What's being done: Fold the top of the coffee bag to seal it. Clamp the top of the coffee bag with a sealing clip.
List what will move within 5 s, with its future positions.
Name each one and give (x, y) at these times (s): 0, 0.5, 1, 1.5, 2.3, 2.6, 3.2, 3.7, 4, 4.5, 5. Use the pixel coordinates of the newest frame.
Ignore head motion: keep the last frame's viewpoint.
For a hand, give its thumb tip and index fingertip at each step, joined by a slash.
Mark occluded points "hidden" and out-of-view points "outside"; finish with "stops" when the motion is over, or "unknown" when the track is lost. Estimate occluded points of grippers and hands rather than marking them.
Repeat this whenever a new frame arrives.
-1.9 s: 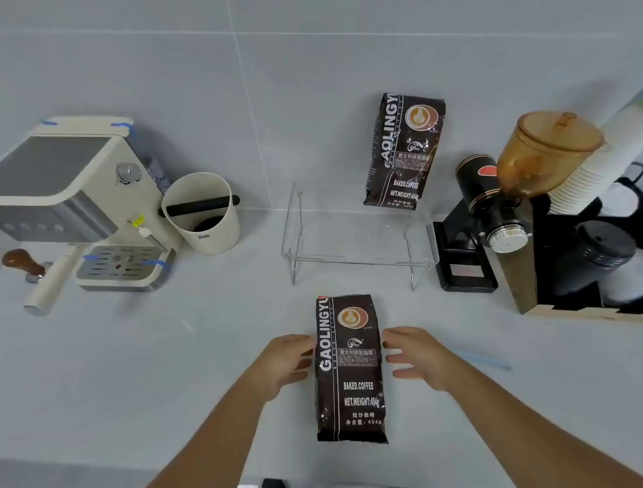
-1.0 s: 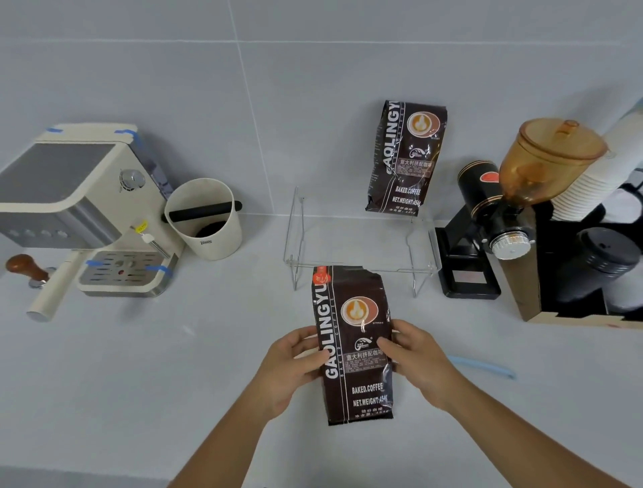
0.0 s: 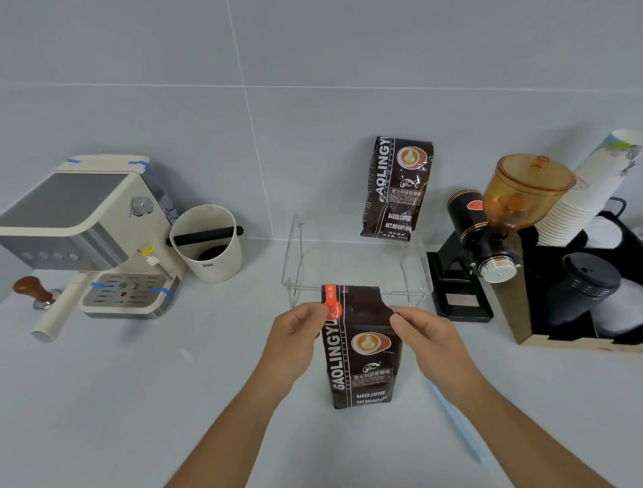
dark brown coffee bag: (361, 348) (360, 348) (357, 355) (357, 359) (358, 371) (359, 373) (365, 375) (365, 372) (367, 371) (366, 368) (368, 361)
light blue sealing clip: (454, 421) (454, 421) (454, 421) (454, 421) (454, 421) (454, 421) (454, 421) (454, 421) (462, 402) (465, 367) (418, 328)
left hand: (329, 306)/(339, 316) (326, 303)/(333, 316) (335, 324)/(341, 302) (333, 322)/(338, 323) (340, 347)/(345, 342) (342, 346)/(347, 350) (343, 351)/(343, 358) (333, 354)/(339, 356) (331, 355)/(340, 353) (322, 354)/(336, 345) (332, 335)/(348, 321)
right hand: (393, 319)/(380, 315) (385, 312)/(385, 296) (370, 329)/(365, 310) (375, 325)/(372, 328) (366, 354)/(357, 346) (369, 353)/(367, 356) (396, 351)/(395, 351) (477, 377)/(471, 372) (484, 388)/(479, 391) (475, 365)/(473, 370) (426, 314)/(416, 307)

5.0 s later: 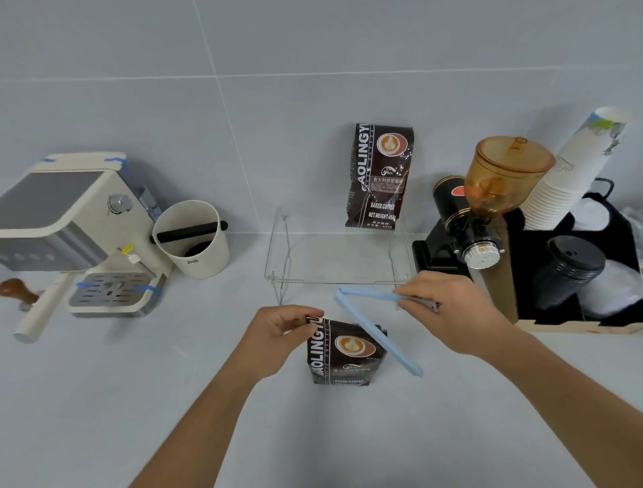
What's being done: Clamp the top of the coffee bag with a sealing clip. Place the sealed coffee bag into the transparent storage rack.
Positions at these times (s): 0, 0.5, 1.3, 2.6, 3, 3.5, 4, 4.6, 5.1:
dark brown coffee bag: (345, 352) (337, 359) (339, 349) (341, 357) (338, 353) (337, 349) (337, 327) (330, 221) (307, 141)
light blue sealing clip: (380, 318) (308, 346) (313, 334) (350, 328) (336, 321) (334, 315) (334, 290) (313, 157) (287, 55)
left hand: (311, 327)/(324, 313) (304, 337)/(310, 308) (301, 328)/(310, 302) (333, 325)/(336, 314) (310, 333)/(310, 309) (306, 358)/(309, 332) (306, 339)/(310, 314) (287, 238)/(293, 213) (270, 158)/(279, 131)
right hand: (403, 303)/(393, 296) (346, 311)/(339, 309) (340, 379)/(343, 294) (376, 333)/(373, 329) (376, 339)/(369, 313) (366, 356)/(358, 337) (367, 334)/(351, 315) (363, 227)/(350, 217) (337, 144)/(325, 137)

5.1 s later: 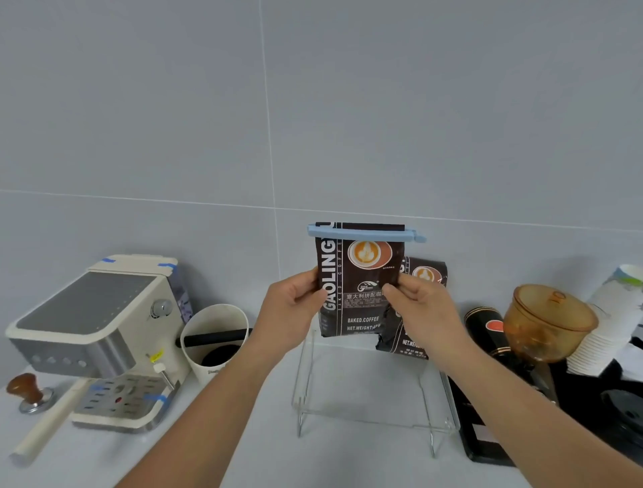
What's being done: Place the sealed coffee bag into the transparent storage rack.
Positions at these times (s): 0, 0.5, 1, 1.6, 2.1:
dark brown coffee bag: (359, 280) (344, 293) (345, 301) (344, 294) (346, 295)
light blue sealing clip: (366, 233) (351, 257) (353, 268) (351, 254) (352, 252)
left hand: (323, 292)/(334, 269) (319, 300)/(331, 281) (320, 307)/(326, 295) (323, 292)/(331, 287) (324, 288)/(333, 283)
right hand: (386, 286)/(375, 278) (366, 299)/(356, 292) (363, 311)/(357, 299) (361, 298)/(352, 287) (362, 296)/(355, 287)

